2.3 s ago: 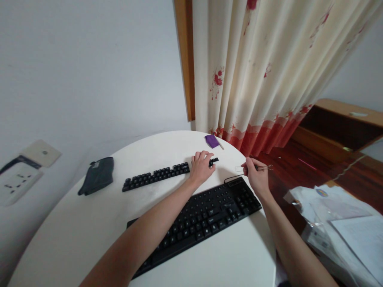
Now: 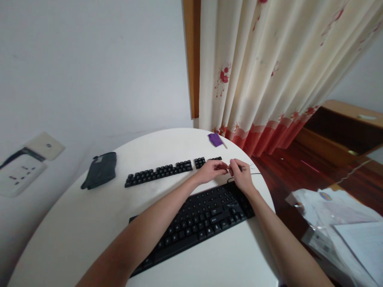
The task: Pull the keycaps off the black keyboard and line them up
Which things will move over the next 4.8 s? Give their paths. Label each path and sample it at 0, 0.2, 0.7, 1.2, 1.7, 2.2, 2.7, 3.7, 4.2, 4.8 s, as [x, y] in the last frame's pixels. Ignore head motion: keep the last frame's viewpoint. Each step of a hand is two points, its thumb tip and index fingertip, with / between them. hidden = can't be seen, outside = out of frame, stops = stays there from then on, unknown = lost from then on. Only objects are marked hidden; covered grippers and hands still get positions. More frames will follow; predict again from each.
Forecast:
wire keycap puller with black handle: [239, 167] [238, 168] [239, 166] [245, 165] [247, 164] [247, 164] [246, 164] [246, 165] [251, 165] [281, 191]
small black keycap: [227, 171] [226, 171] [224, 171] [216, 165] [218, 166] [217, 165] [217, 162] [218, 162] [218, 162] hidden
left hand: [228, 174]/[228, 170] [227, 175]/[227, 173] [225, 174]/[229, 172] [224, 166]/[225, 158] [222, 167]/[223, 167] [221, 165]/[221, 165] [219, 164]/[220, 155] [216, 165]/[215, 151] [216, 164]/[215, 151] [222, 166]/[225, 166]
right hand: [230, 160]/[229, 171] [228, 161]/[228, 173] [232, 159]/[230, 169] [238, 157]/[234, 166] [242, 156]/[237, 165] [241, 156]/[236, 165] [240, 156]/[235, 165] [240, 156]/[235, 165] [244, 155]/[240, 165] [265, 180]/[265, 192]

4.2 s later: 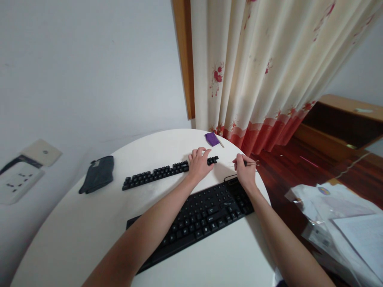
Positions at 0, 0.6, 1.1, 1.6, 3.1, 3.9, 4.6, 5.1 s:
wire keycap puller with black handle: [246, 163] [276, 188] [271, 192] [253, 188] [228, 164] [226, 163] stops
left hand: [212, 163]/[211, 150] [218, 165]/[221, 166] [220, 169]/[224, 170] [220, 170]/[224, 171] [204, 154]/[208, 152] stops
right hand: [238, 154]/[235, 163] [260, 178]/[260, 189] [259, 181]/[260, 194] [243, 185]/[252, 194] [222, 163]/[230, 167] [222, 168]/[225, 168] stops

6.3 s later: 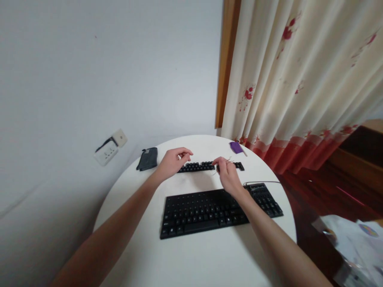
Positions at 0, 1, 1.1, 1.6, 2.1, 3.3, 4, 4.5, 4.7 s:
wire keycap puller with black handle: [221, 166] [196, 185] [196, 186] [178, 198] [182, 203] [167, 216] [178, 205] [196, 182] [195, 182]
wide black keycap: hidden hidden hidden hidden hidden hidden [166, 216] [180, 183] [180, 182]
left hand: [189, 155]/[193, 156] [178, 183]/[182, 183] [178, 183]/[181, 183] [178, 180]/[181, 183] [178, 180]/[181, 181] [178, 180]/[181, 180] [176, 180]/[180, 181] [177, 187]/[184, 176] [181, 188]/[184, 180]
right hand: [220, 158]/[212, 166] [189, 184]/[191, 186] [189, 185]/[190, 186] [167, 203]/[173, 206] [173, 204]/[179, 211] [158, 226]/[165, 221] [173, 209]/[175, 215] [188, 179]/[187, 184] [186, 178]/[186, 183]

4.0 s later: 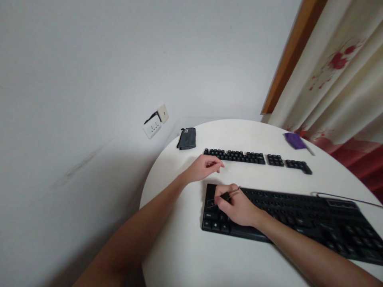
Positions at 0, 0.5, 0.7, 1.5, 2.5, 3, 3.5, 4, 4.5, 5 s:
wire keycap puller with black handle: [226, 196] [250, 174] [249, 174] [246, 173] [247, 172] [249, 173] [247, 174] stops
wide black keycap: [211, 206] [228, 170] [227, 170] [224, 164] [226, 171] [202, 148] [203, 163] [203, 162] [205, 160] [205, 159]
left hand: [221, 166]/[224, 168] [225, 175]/[231, 163] [228, 177]/[230, 167] [228, 170]/[231, 157] [227, 175]/[234, 161] [205, 151]/[204, 147] [204, 167]/[202, 163] [203, 167]/[199, 163] [206, 164]/[200, 161] [206, 163]/[201, 161]
right hand: [218, 199]/[222, 207] [239, 168]/[236, 173] [237, 167]/[236, 172] [236, 166]/[233, 167] [237, 167]/[234, 167] [237, 168]/[236, 170] [234, 169]/[234, 171] [232, 172]/[232, 174] stops

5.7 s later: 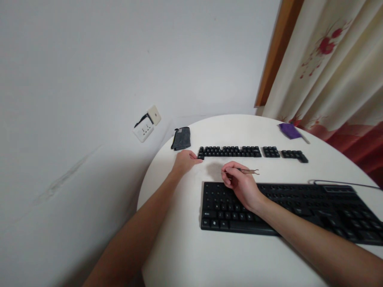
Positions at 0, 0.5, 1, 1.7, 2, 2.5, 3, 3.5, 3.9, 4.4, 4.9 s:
wire keycap puller with black handle: [239, 170] [235, 170] [224, 189] [221, 189] [218, 197] [230, 173] [235, 168] [236, 167] stops
small black keycap: hidden hidden hidden hidden hidden [218, 188] [222, 174] [222, 168] [222, 169] stops
left hand: [202, 161]/[197, 160] [201, 162]/[196, 161] [211, 159]/[210, 163] [213, 160]/[213, 163] [213, 160]/[213, 163] [219, 168]/[220, 174] [223, 180]/[224, 172] [223, 172]/[221, 161] [224, 173]/[226, 169] [225, 172]/[227, 170] [225, 176]/[229, 172]
right hand: [225, 169]/[225, 172] [224, 167]/[227, 169] [214, 190]/[216, 199] [213, 189]/[216, 200] [211, 200]/[216, 209] [220, 172]/[222, 185] [227, 165]/[224, 173] [229, 163]/[223, 158] [231, 161]/[224, 160] [231, 160]/[223, 163] [229, 162]/[223, 166]

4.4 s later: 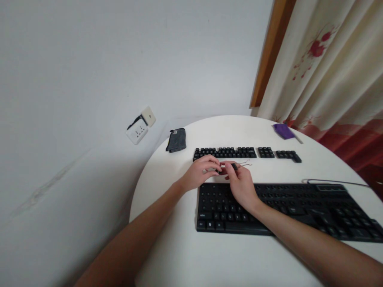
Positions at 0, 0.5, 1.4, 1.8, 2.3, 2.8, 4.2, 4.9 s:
small black keycap: [218, 171] [218, 173] [216, 172] [203, 158] stops
left hand: [220, 174]/[223, 172] [220, 178]/[224, 174] [219, 176]/[220, 172] [207, 160]/[205, 156] [204, 165]/[202, 162] [203, 163]/[201, 150] [195, 163]/[193, 147] [195, 163]/[190, 149]
right hand: [226, 162]/[218, 165] [224, 164]/[218, 168] [224, 164]/[220, 170] [225, 164]/[220, 171] stops

